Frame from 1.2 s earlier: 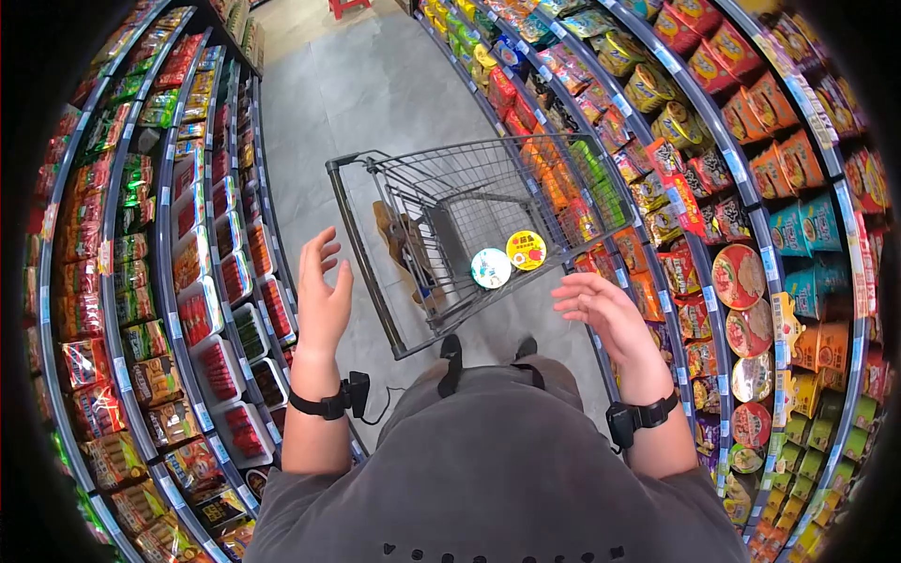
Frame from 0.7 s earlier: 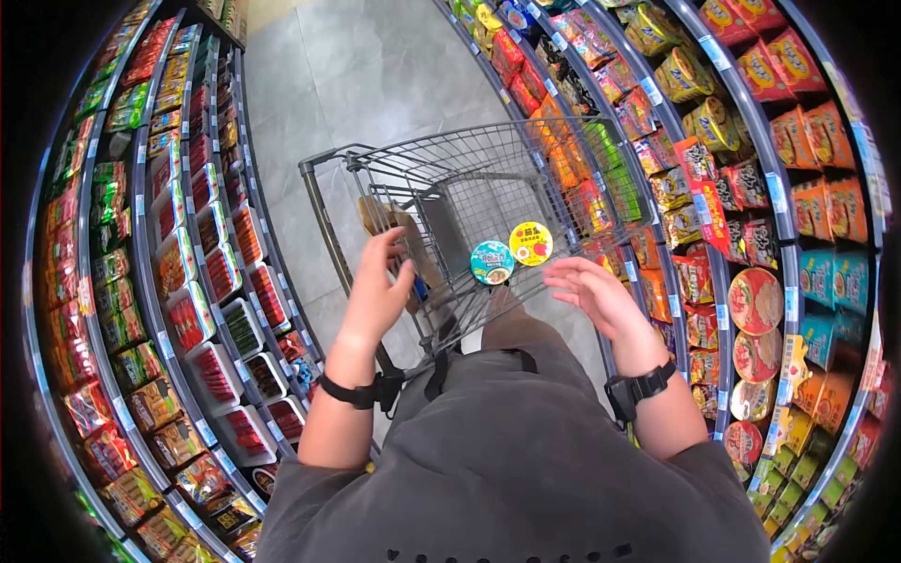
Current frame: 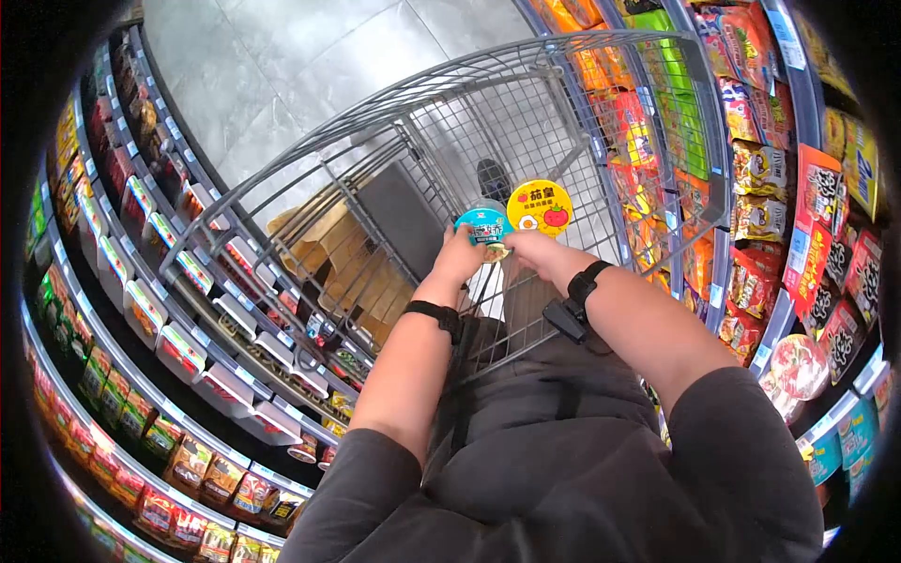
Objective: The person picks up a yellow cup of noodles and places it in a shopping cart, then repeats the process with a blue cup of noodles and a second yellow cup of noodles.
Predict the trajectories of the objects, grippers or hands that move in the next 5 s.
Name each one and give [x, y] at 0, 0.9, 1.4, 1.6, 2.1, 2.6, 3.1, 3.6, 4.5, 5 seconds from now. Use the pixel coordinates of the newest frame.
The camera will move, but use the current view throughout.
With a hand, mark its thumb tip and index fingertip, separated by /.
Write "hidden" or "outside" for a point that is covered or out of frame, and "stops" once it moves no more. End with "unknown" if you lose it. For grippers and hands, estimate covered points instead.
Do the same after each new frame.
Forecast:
blue cup of noodles: [483, 234] [472, 216] [460, 437] [475, 562] outside outside [723, 543] [767, 540] [822, 490] [828, 494]
left hand: [480, 244]/[465, 227] [457, 221]/[451, 200] [403, 474]/[371, 431] outside outside outside [702, 550]/[736, 539] [740, 536]/[781, 534] [815, 485]/[843, 476] unknown
right hand: [504, 243]/[503, 246] [492, 237]/[480, 229] [531, 408]/[513, 407] [570, 527]/[551, 527] outside [650, 554]/[681, 532] [693, 551]/[724, 525] [726, 552]/[761, 529] [785, 522]/[813, 502] [765, 540]/[795, 518]

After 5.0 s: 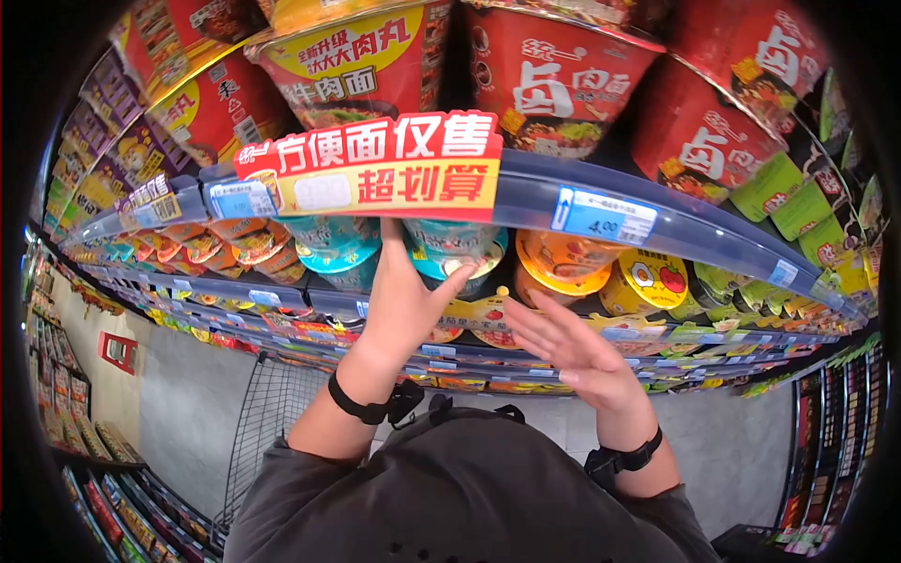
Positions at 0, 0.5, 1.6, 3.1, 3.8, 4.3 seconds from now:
yellow cup of noodles: [331, 455] [331, 455] [331, 455] [331, 457] [316, 468] [258, 531]
left hand: [470, 271]/[404, 202] [418, 435]/[364, 398] outside [331, 479]/[335, 478] [310, 483]/[313, 479] [257, 552]/[238, 533]
right hand: [563, 379]/[534, 289] [599, 461]/[567, 425] outside/[312, 550] [334, 447]/[343, 447] [322, 461]/[329, 462] [271, 513]/[275, 517]

